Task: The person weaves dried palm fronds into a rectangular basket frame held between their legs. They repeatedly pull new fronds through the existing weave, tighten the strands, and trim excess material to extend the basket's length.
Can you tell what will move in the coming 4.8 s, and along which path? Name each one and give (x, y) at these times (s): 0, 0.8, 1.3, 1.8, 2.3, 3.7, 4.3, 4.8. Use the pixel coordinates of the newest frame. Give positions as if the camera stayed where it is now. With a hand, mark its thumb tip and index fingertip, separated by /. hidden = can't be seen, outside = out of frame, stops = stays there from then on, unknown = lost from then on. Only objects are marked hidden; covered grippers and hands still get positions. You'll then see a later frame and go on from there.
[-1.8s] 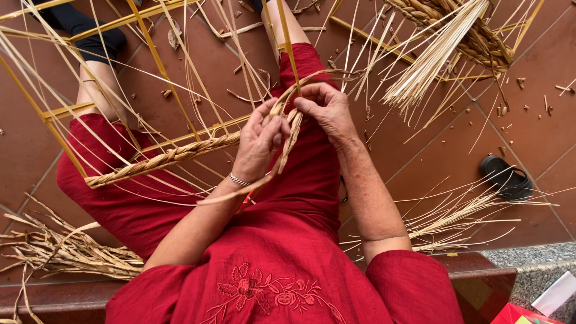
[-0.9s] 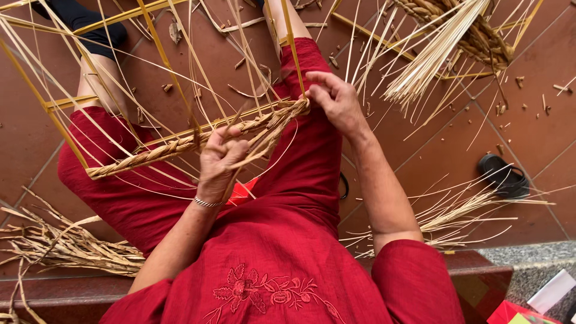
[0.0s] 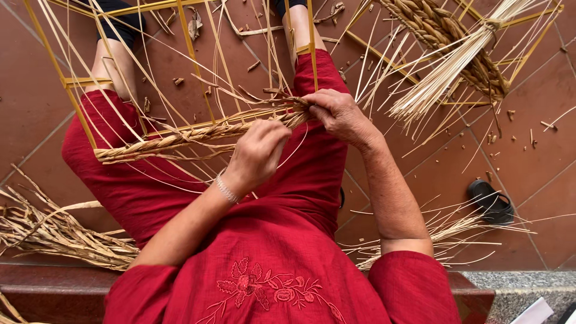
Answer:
yellow basket frame with braided rim: (205, 101) (217, 115) (222, 119) (226, 121) (238, 121) (274, 125) (276, 131) (291, 122)
left hand: (283, 140)/(286, 133) (271, 136)/(289, 137) (274, 130)/(271, 120) (271, 143)/(269, 144) (297, 158)/(292, 140) (303, 127)/(312, 130) (313, 138)/(312, 135) (315, 141)/(317, 140)
right hand: (308, 109)/(303, 99) (293, 118)/(291, 110) (293, 124)/(294, 122) (299, 116)/(300, 118) (304, 117)/(301, 115) (331, 129)/(328, 125) (326, 138)/(328, 134) (343, 121)/(345, 121)

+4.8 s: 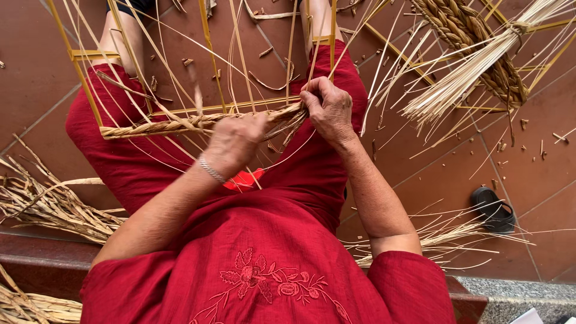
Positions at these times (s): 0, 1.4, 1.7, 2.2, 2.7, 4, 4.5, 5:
yellow basket frame with braided rim: (219, 88) (320, 119) (352, 127) (348, 93) (328, 99) (332, 96) (303, 84) (320, 104)
left hand: (259, 123)/(264, 122) (375, 145)/(386, 141) (398, 116)/(390, 116) (393, 117)/(402, 111) (355, 119)/(352, 117) (206, 207)/(204, 211) outside (193, 273)/(185, 266)
right hand: (306, 94)/(308, 94) (385, 128)/(384, 123) (414, 137)/(412, 133) (399, 102)/(400, 98) (377, 110)/(381, 106) (390, 118)/(392, 116) (369, 107)/(372, 107) (372, 126)/(375, 124)

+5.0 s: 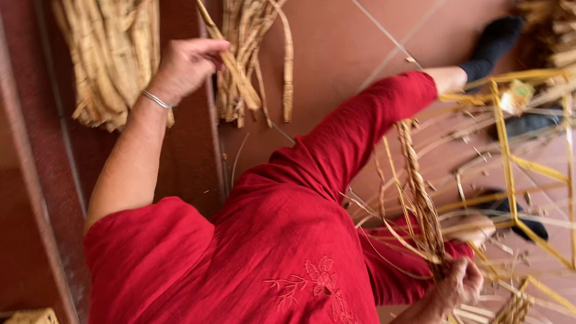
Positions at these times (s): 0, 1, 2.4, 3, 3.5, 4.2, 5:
yellow basket frame with braided rim: (468, 189) (419, 218) (427, 207) (425, 198) (430, 198) (437, 204) (428, 212)
long dried palm frond: (225, 56) (385, 166) (400, 172) (374, 169) (345, 177) (403, 230) (383, 230)
left hand: (217, 65)/(228, 50) (414, 262)/(416, 256) (432, 230)/(437, 227) (424, 216)/(424, 211) (440, 225)/(436, 241) (416, 218)/(419, 214) (395, 223)/(393, 215)
right hand: (464, 256)/(465, 258) (416, 270)/(422, 274) (419, 247)/(425, 246) (422, 244)/(425, 240) (428, 236)/(431, 236) (432, 237)/(435, 238) (426, 250)/(426, 251)

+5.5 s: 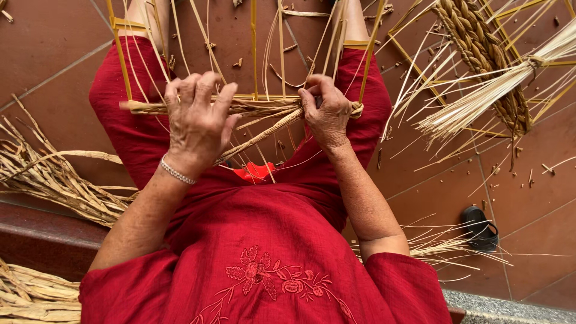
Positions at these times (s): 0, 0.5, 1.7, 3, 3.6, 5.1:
yellow basket frame with braided rim: (255, 79) (273, 91) (261, 72) (270, 82) (268, 77) (268, 74)
long dried palm frond: (243, 147) (192, 136) (162, 51) hidden hidden hidden
left hand: (244, 121)/(237, 101) (259, 118)/(260, 117) (278, 107)/(278, 88) (270, 119)/(273, 108) (269, 97)/(274, 85) (242, 90)/(215, 36)
right hand: (305, 89)/(311, 82) (314, 114)/(310, 101) (296, 99)/(295, 96) (298, 98)/(291, 90) (294, 98)/(295, 91) (284, 97)/(284, 97)

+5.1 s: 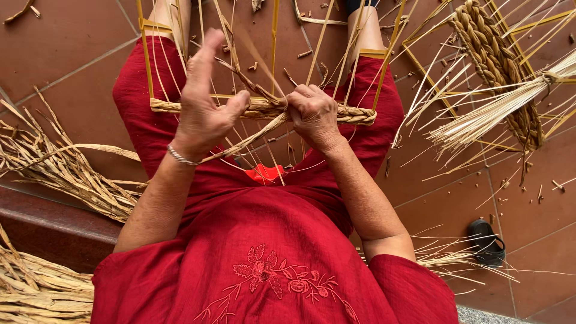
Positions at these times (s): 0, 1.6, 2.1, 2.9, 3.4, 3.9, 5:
yellow basket frame with braided rim: (273, 79) (288, 24) (287, 33) (278, 95) (274, 109) stops
wide dried palm frond: hidden hidden hidden (131, 160) (180, 139) (187, 137) (170, 143)
left hand: (245, 94)/(222, 42) (45, 225)/(46, 230) (80, 296)/(72, 293) (208, 148)/(211, 143) (272, 125)/(267, 122) (284, 134)/(280, 130) (234, 130)/(230, 134)
right hand: (287, 102)/(287, 102) (308, 67)/(312, 64) (310, 73)/(314, 69) (308, 125)/(309, 121) (293, 138)/(297, 124) (296, 141)/(297, 138) (286, 136)/(283, 129)

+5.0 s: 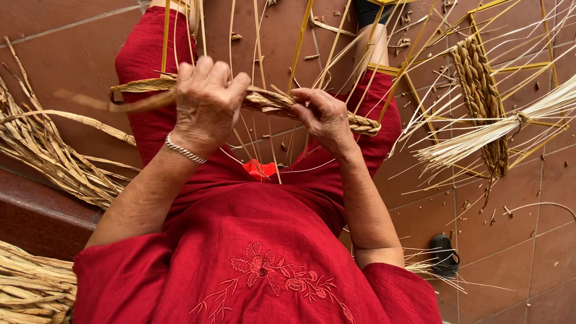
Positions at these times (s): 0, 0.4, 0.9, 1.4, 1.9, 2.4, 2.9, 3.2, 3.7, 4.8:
yellow basket frame with braided rim: (290, 74) (287, 63) (282, 71) (281, 81) (274, 93) (270, 89) (269, 80) (268, 72) (272, 61) (274, 59)
wide dried palm frond: (162, 86) (177, 89) (172, 104) (194, 117) (185, 118) (182, 115) (171, 108) (173, 99) (189, 98) (182, 36)
left hand: (244, 83)/(239, 87) (278, 78)/(283, 65) (268, 72)/(265, 69) (180, 65)/(183, 66) (104, 62)/(122, 67) (109, 56)/(125, 68) (105, 53)/(117, 63) (106, 46)/(121, 57) (183, 105)/(155, 84) (237, 55)/(241, 64)
right hand: (297, 104)/(296, 96) (302, 90)/(305, 77) (290, 95)/(289, 80) (344, 106)/(342, 98) (357, 134)/(371, 126) (354, 122)/(375, 112) (327, 117)/(326, 113) (291, 100)/(293, 90) (269, 102)/(268, 79) (263, 88)/(264, 83)

